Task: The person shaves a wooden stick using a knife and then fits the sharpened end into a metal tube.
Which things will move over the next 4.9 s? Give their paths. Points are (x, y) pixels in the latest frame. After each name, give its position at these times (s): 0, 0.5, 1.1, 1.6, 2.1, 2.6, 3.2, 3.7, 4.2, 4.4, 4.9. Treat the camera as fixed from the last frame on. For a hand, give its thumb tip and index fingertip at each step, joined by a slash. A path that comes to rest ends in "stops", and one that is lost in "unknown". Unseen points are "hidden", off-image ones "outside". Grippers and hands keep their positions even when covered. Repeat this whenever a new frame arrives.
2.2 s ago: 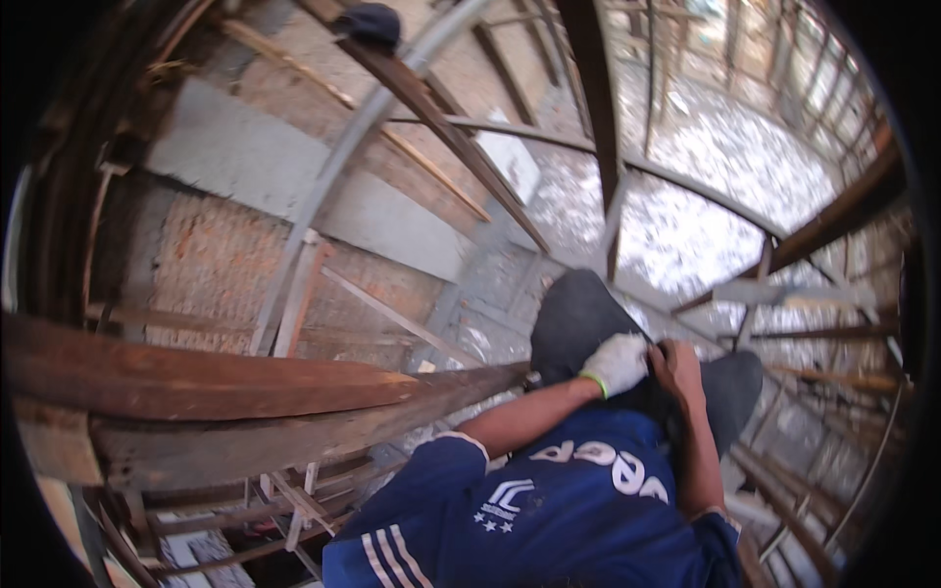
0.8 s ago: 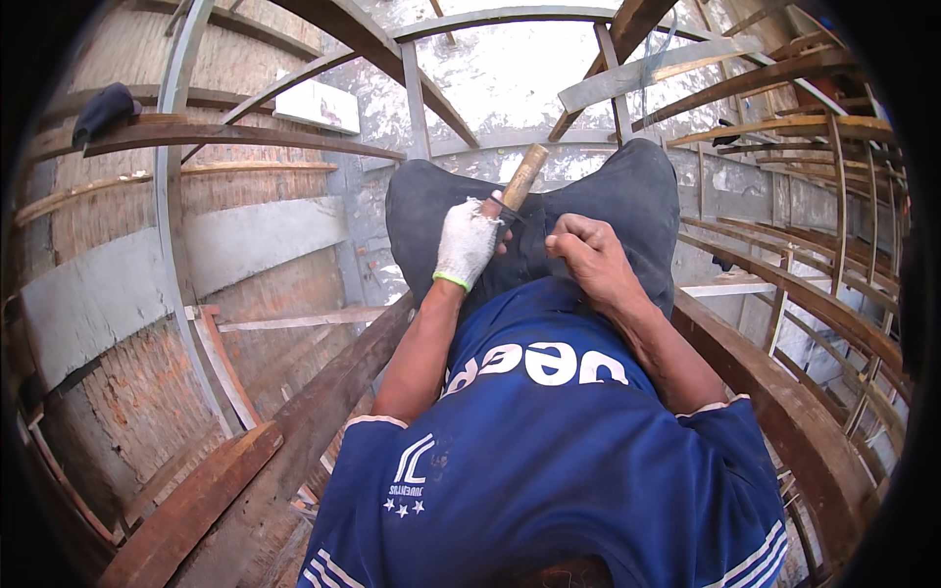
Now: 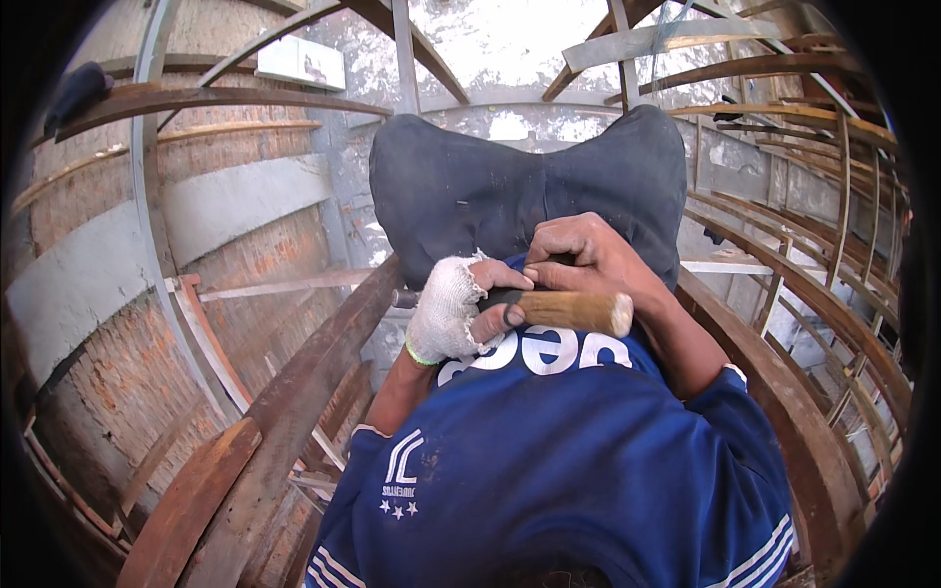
wooden-handled hammer: (512, 307) (514, 328) (505, 352) (517, 347) (529, 345) (525, 342) (522, 341) (521, 331) (517, 172) (530, 194) (522, 206)
left hand: (528, 319)/(518, 287) (533, 351)/(512, 309) (519, 385)/(525, 342) (529, 378)/(538, 342) (547, 374)/(539, 346) (543, 373)/(535, 342) (543, 376)/(539, 344) (541, 351)/(542, 320) (521, 175)/(512, 162) (541, 192)/(527, 172) (537, 196)/(527, 185)
right hand: (534, 275)/(536, 274) (534, 318)/(537, 304) (527, 349)/(535, 331) (543, 353)/(558, 350) (571, 346)/(557, 343) (566, 338)/(553, 336) (567, 345)/(556, 334) (567, 315)/(567, 299) (546, 143)/(545, 157) (535, 134)/(531, 143) (533, 163)/(535, 160)

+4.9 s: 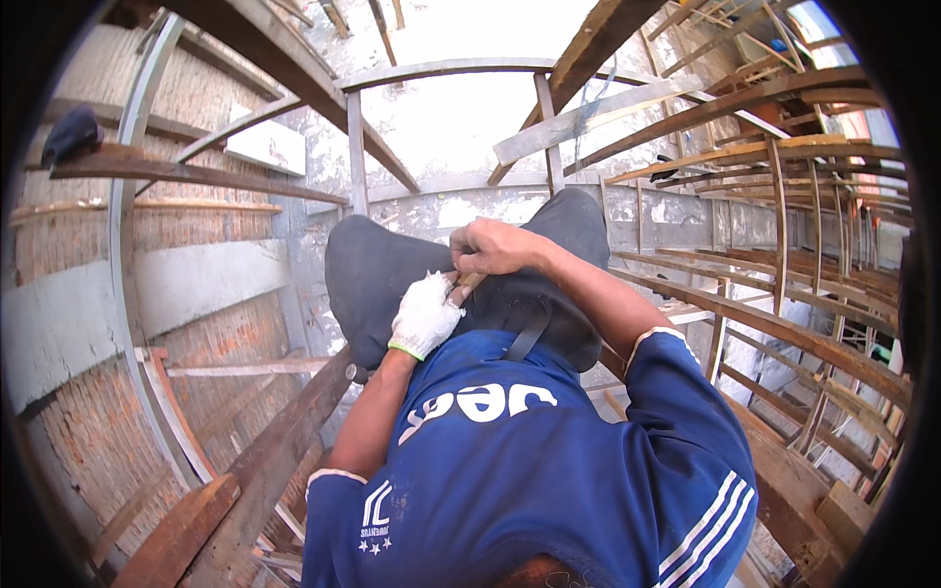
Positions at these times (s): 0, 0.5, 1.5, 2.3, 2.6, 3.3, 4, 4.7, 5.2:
wooden-handled hammer: (454, 298) (448, 298) (440, 290) (355, 291) (353, 308) (366, 282) (374, 277) (380, 259) (381, 279)
bundle of tie wires: (587, 115) (589, 105) (608, 114) (449, 205) (367, 250) (374, 250) (372, 254) (369, 244) (374, 266)
left hand: (466, 289)/(458, 279) (458, 293)/(455, 284) (449, 286)/(447, 285) (332, 274)/(363, 244) (335, 298)/(366, 255) (352, 265)/(376, 245) (362, 257)/(377, 240) (372, 255)/(382, 236) (375, 272)/(388, 251)
right hand: (460, 261)/(463, 257) (562, 119)/(582, 120) (606, 127)/(597, 125) (463, 236)/(456, 265) (409, 279)/(429, 306) (417, 239)/(407, 227) (289, 236)/(295, 224) (209, 272)/(232, 258) unknown

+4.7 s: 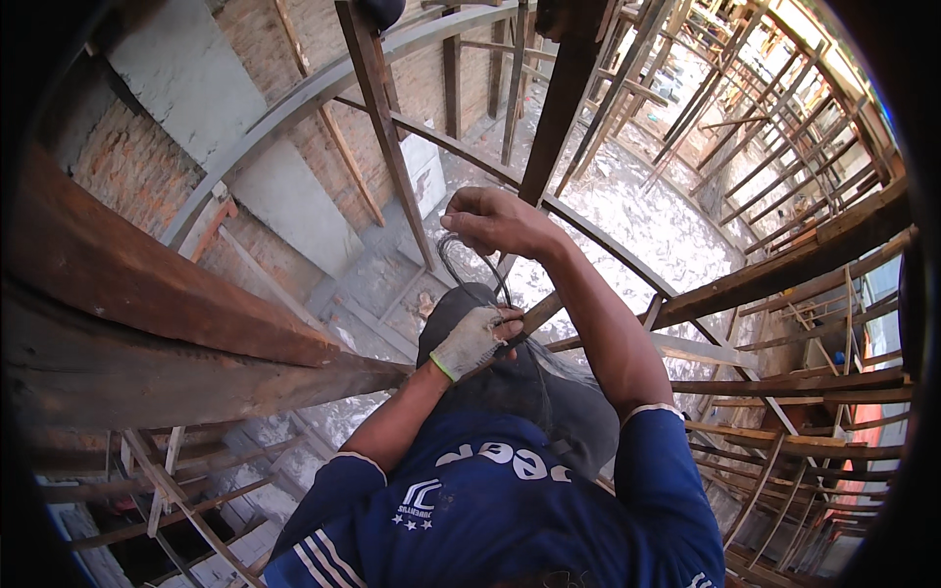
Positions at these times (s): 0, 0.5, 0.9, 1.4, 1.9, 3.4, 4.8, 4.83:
wooden-handled hammer: (515, 331) (505, 342) (508, 333) (515, 351) (482, 327) (497, 314) (510, 320) (511, 321)
bundle of tie wires: (509, 316) (533, 335) (527, 322) (554, 318) (670, 375) hidden (676, 341) (676, 341)
left hand: (519, 324)/(523, 319) (512, 335)/(519, 331) (517, 323)/(522, 320) (523, 348)/(528, 340) (485, 300)/(490, 316) (512, 308)/(504, 308) (519, 315)/(518, 317) (519, 316)/(519, 318)
right hand: (443, 225)/(454, 234) (685, 21)/(654, 21) (638, 147)/(668, 141) (482, 307)/(481, 301) (696, 359)/(688, 352) (664, 308)/(648, 318) (523, 327)/(522, 328) (524, 327)/(523, 328)

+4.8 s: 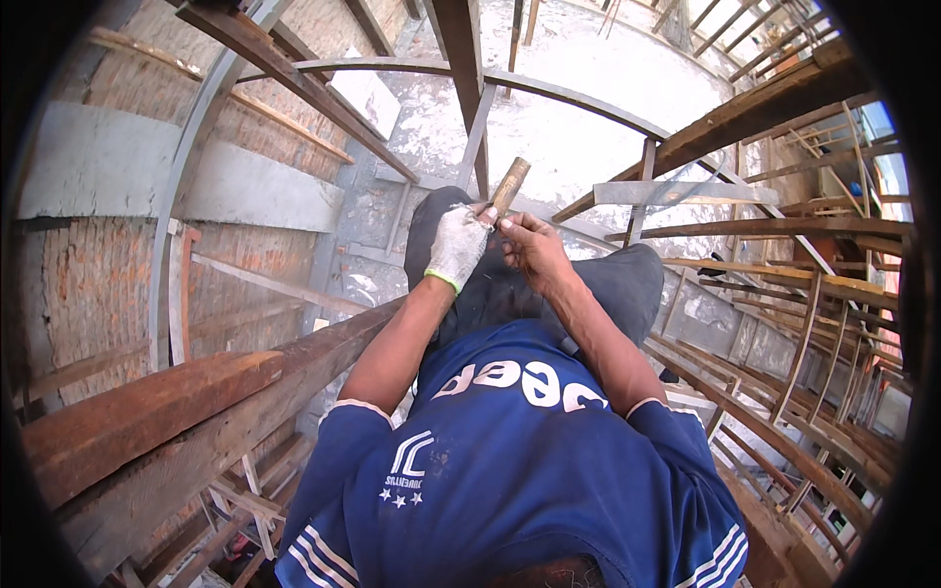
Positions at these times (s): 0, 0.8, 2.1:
wooden-handled hammer: (487, 218) (475, 214) (516, 223)
single thin wire strand: (498, 223) (493, 226) (522, 269)
left hand: (493, 210)/(495, 211) (485, 202)/(485, 211) (521, 233)/(512, 228)
right hand: (502, 221)/(502, 221) (501, 237)/(497, 242) (509, 217)/(537, 223)

